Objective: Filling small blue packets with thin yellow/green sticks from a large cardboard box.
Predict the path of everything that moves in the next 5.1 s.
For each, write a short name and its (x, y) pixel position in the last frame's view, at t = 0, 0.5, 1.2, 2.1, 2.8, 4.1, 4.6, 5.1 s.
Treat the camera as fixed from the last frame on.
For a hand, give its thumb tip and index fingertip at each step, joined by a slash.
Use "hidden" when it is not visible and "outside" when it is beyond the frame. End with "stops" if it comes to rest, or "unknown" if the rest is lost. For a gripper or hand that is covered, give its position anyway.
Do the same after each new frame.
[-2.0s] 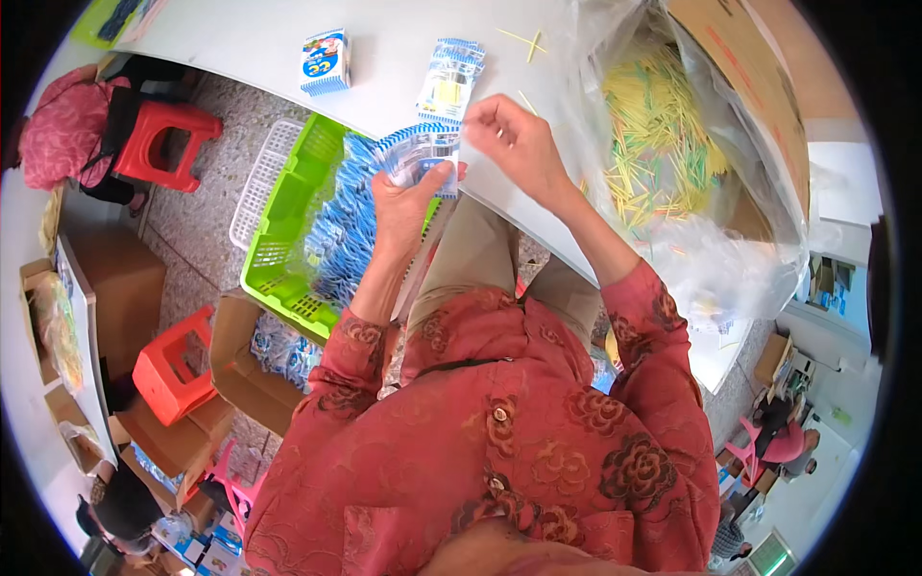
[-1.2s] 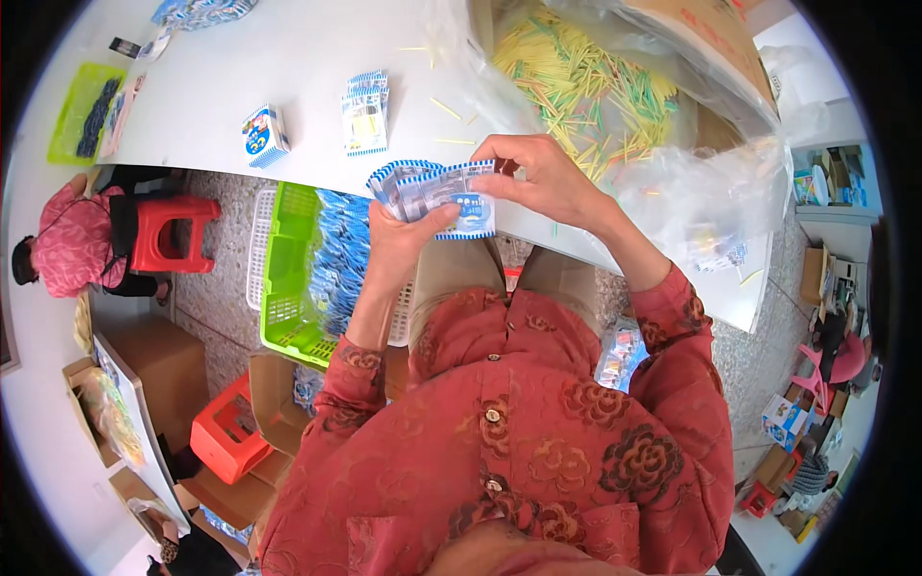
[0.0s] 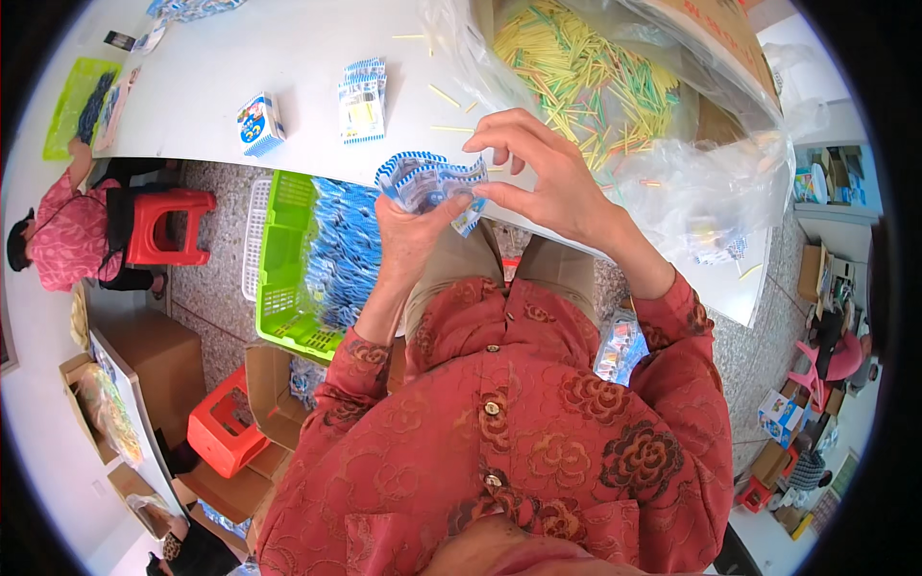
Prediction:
stack of empty blue-striped packets: (412, 180) (431, 177) (466, 195) (536, 209) (522, 205) (495, 198) (496, 210) (479, 202)
blue-striped clear packet: (467, 197) (478, 197) (507, 232) (566, 223) (554, 217) (538, 217) (541, 229) (531, 214)
left hand: (464, 197)/(451, 174) (477, 203)/(469, 187) (500, 227)/(498, 212) (552, 246)/(549, 218) (545, 237)/(540, 215) (524, 227)/(523, 206) (531, 241)/(528, 219) (526, 233)/(519, 199)
right hand: (484, 182)/(477, 153) (510, 203)/(503, 192) (541, 233)/(536, 222) (566, 235)/(574, 230) (559, 228)/(559, 221) (549, 231)/(554, 227) (556, 243)/(555, 242) (621, 556)/(619, 571)

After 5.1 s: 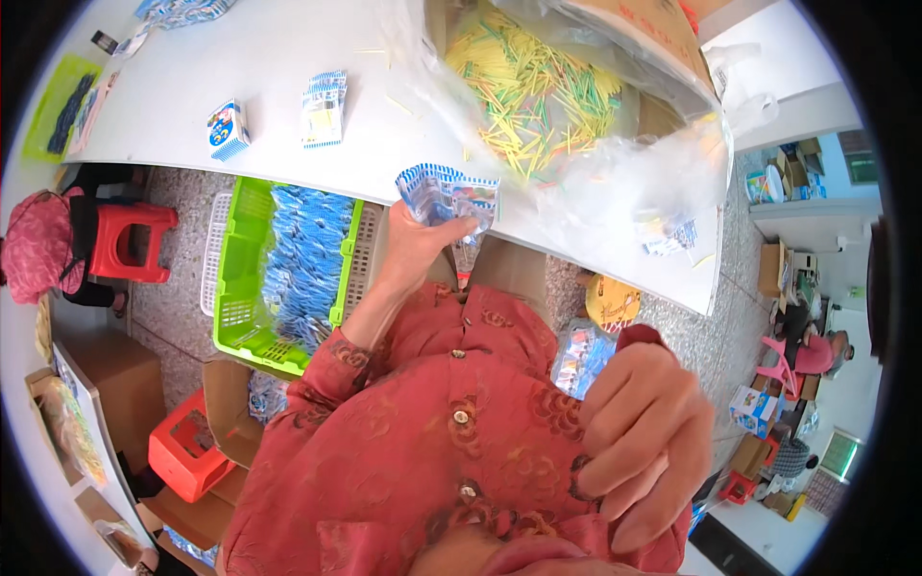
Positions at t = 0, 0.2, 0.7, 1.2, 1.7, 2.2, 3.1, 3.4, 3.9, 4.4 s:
stack of empty blue-striped packets: (428, 194) (405, 187) (389, 182) (388, 186) (396, 182) (393, 181) (402, 177) (411, 175) (448, 163) (499, 153)
blue-striped clear packet: (477, 204) (450, 193) (434, 187) (431, 190) (438, 188) (437, 188) (446, 188) (455, 189) (490, 179) (541, 171)
bunch of yellow sticks: hidden hidden hidden hidden hidden hidden (538, 151) (558, 130) (581, 133) (580, 133)
left hand: (473, 222)/(465, 191) (451, 212)/(441, 183) (436, 206)/(424, 177) (434, 208)/(422, 181) (443, 207)/(431, 178) (441, 206)/(426, 180) (449, 205)/(439, 179) (457, 204)/(449, 178) (486, 192)/(481, 172) (516, 179)/(513, 162)
right hand: (613, 517)/(614, 532) (596, 522)/(593, 538) (531, 147)/(528, 133) (501, 135)/(514, 132) (500, 162)/(500, 142) (499, 145)/(495, 135) (523, 151)/(529, 149) (549, 131)/(552, 127) (568, 135)/(561, 131) (565, 142)/(557, 137)

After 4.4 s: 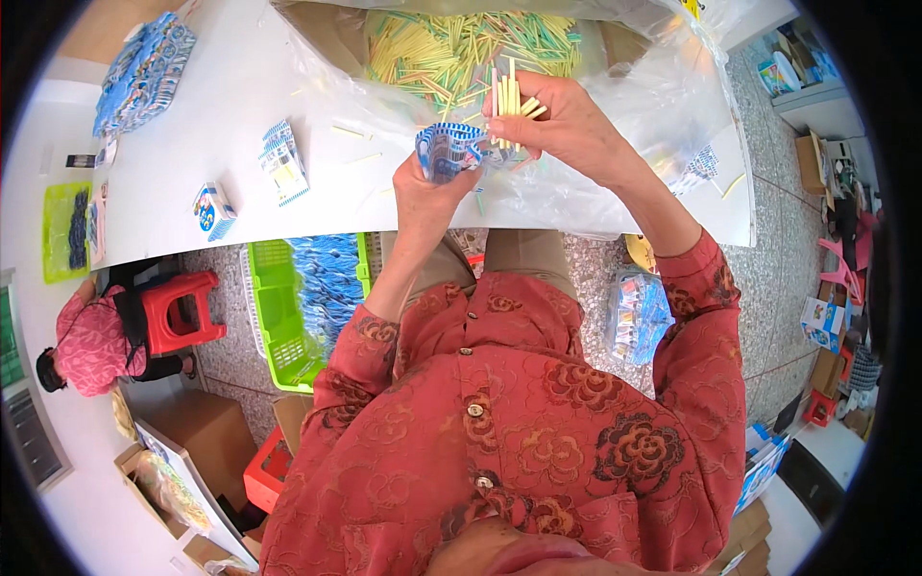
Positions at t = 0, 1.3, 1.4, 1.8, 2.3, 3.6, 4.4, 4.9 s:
stack of empty blue-striped packets: (447, 151) (436, 134) (429, 135) (361, 167) (367, 178) (412, 173) (377, 177) (407, 183)
blue-striped clear packet: (498, 153) (483, 140) (480, 139) (407, 160) (416, 172) (462, 174) (491, 138) (472, 127)
bunch of yellow sticks: (509, 105) (486, 135) (484, 134) hidden hidden hidden hidden hidden
left hand: (475, 172)/(465, 154) (484, 160)/(470, 133) (478, 161)/(464, 134) (413, 180)/(398, 156) (419, 193)/(402, 170) (458, 193)/(445, 172) (426, 191)/(416, 167) (439, 191)/(426, 161)
right hand: (491, 126)/(487, 119) (497, 93)/(462, 99) (510, 87)/(474, 86) (514, 122)/(502, 112) (495, 132)/(488, 126) (466, 153)/(446, 132) (517, 138)/(508, 122) (493, 119)/(490, 111)

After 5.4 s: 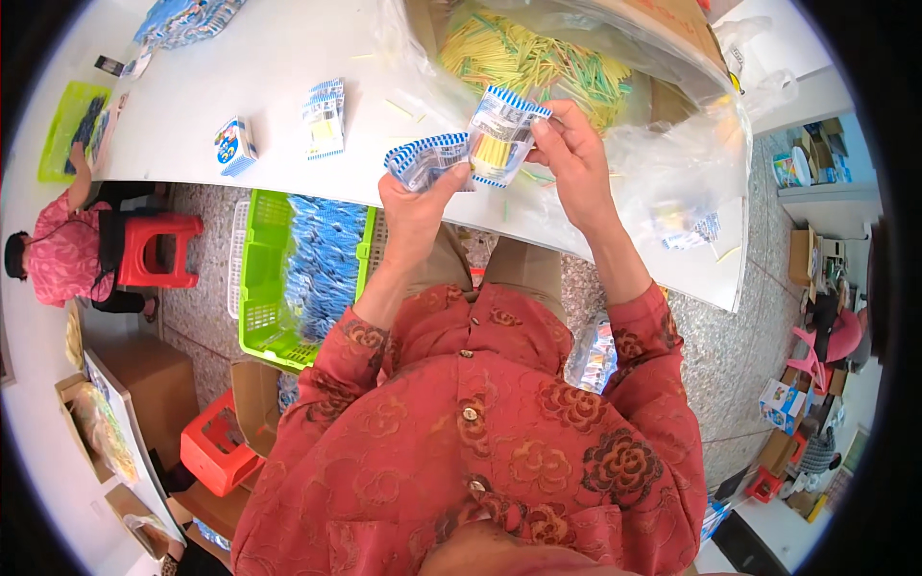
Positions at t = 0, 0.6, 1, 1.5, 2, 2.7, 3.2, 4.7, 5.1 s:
stack of empty blue-striped packets: (425, 161) (330, 209) (305, 216) (338, 188) (367, 177) (383, 178) (410, 186) (418, 193) (408, 182)
blue-striped clear packet: (501, 137) (392, 136) (337, 133) (325, 132) stops
blue-striped clear packet: hidden hidden hidden (357, 187) (407, 182) (444, 185) (462, 187) (464, 179) (445, 186)
left hand: (462, 167)/(460, 151) (359, 211)/(356, 200) (329, 216)/(330, 211) (368, 193)/(364, 182) (408, 192)/(403, 171) (427, 195)/(420, 175) (447, 206)/(439, 187) (451, 210)/(442, 196) (446, 195)/(438, 183)
right hand: (536, 126)/(531, 113) (384, 131)/(387, 123) (324, 132)/(333, 116) (352, 182)/(357, 169) (406, 169)/(411, 158) (451, 169)/(454, 154) (460, 175)/(458, 164) (468, 204)/(468, 193) (456, 191)/(455, 185)

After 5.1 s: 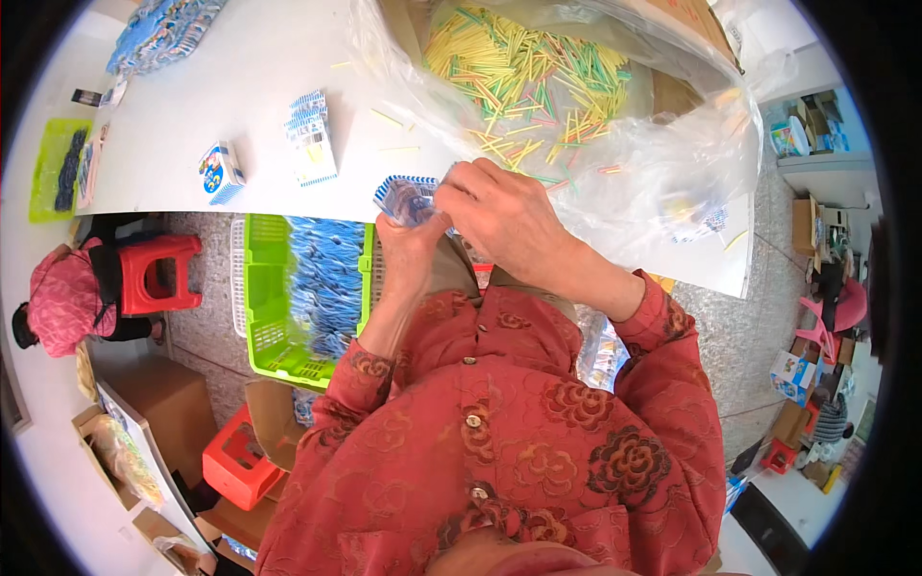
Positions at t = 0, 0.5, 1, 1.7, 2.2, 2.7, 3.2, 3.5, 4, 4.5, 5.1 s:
stack of empty blue-striped packets: (405, 200) (389, 194) (365, 201) (358, 206) (357, 206) (364, 204) (390, 199) (406, 188) (440, 182) (455, 194) (464, 188)
blue-striped clear packet: (445, 204) (437, 186) (413, 192) (404, 195) (403, 196) (410, 199) (443, 198) (458, 192) (491, 184) (506, 194) (509, 195)
bunch of green and yellow sticks: hidden hidden hidden hidden hidden (554, 82) (547, 114) (541, 142) (563, 145) (544, 159) (543, 161)
left hand: (447, 211)/(437, 199) (440, 200)/(424, 178) (418, 204)/(399, 180) (412, 211)/(390, 184) (412, 213)/(385, 177) (417, 212)/(394, 182) (447, 211)/(428, 179) (461, 203)/(448, 176) (480, 200)/(471, 182) (483, 209)/(475, 196) (498, 214)/(488, 190)
right hand: (458, 212)/(456, 207) (472, 151)/(464, 140) (516, 87)/(500, 76) (497, 98)/(480, 83) (507, 88)/(498, 84) (539, 84)/(546, 90) (536, 122)/(541, 115) (533, 144)/(533, 133) (550, 153)/(544, 143) (529, 174)/(527, 162) (535, 181)/(531, 171)

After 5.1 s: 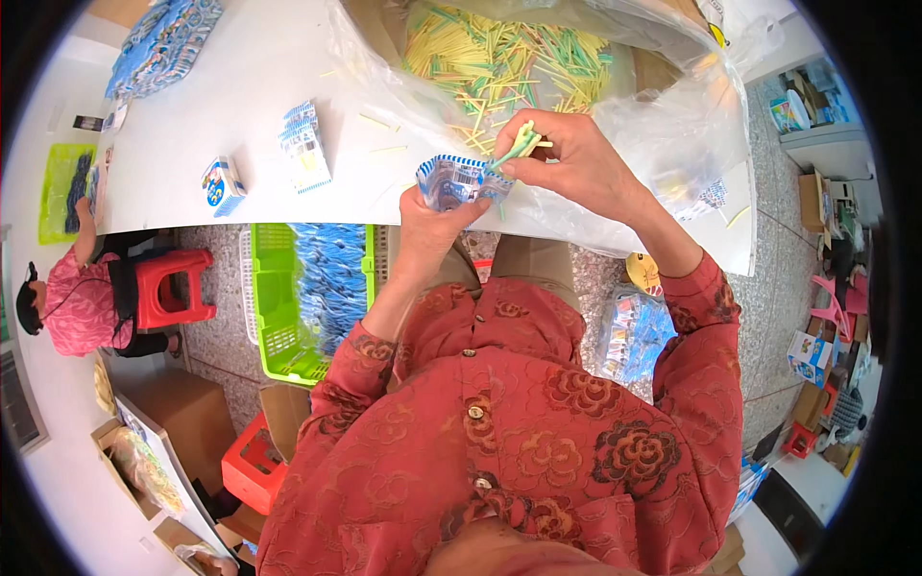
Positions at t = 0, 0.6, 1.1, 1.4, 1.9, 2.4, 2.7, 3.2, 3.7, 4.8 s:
stack of empty blue-striped packets: (448, 181) (446, 147) (446, 151) (449, 156) (444, 157) (432, 158) (430, 159) (412, 158) (411, 163) (415, 169)
blue-striped clear packet: (493, 184) (499, 150) (498, 152) (499, 158) (494, 161) (487, 164) (483, 168) (471, 157) (481, 157) (464, 163)
bunch of green and yellow sticks: (519, 147) (505, 131) (499, 135) (496, 137) (491, 140) (496, 130) (484, 151) (473, 153) (479, 163) hidden
left hand: (484, 205)/(472, 181) (491, 172)/(478, 150) (489, 170)/(478, 154) (485, 179)/(474, 155) (486, 177)/(475, 162) (482, 177)/(469, 153) (480, 181)/(468, 155) (469, 176)/(455, 149) (465, 180)/(452, 156) (460, 183)/(447, 165)
right hand: (512, 167)/(508, 158) (522, 114)/(494, 105) (567, 74)/(506, 81) (524, 98)/(487, 114) (498, 129)/(476, 107) (514, 105)/(505, 99) (491, 137)/(478, 129) (498, 142)/(489, 130) (495, 143)/(489, 138) (493, 178)/(485, 160)

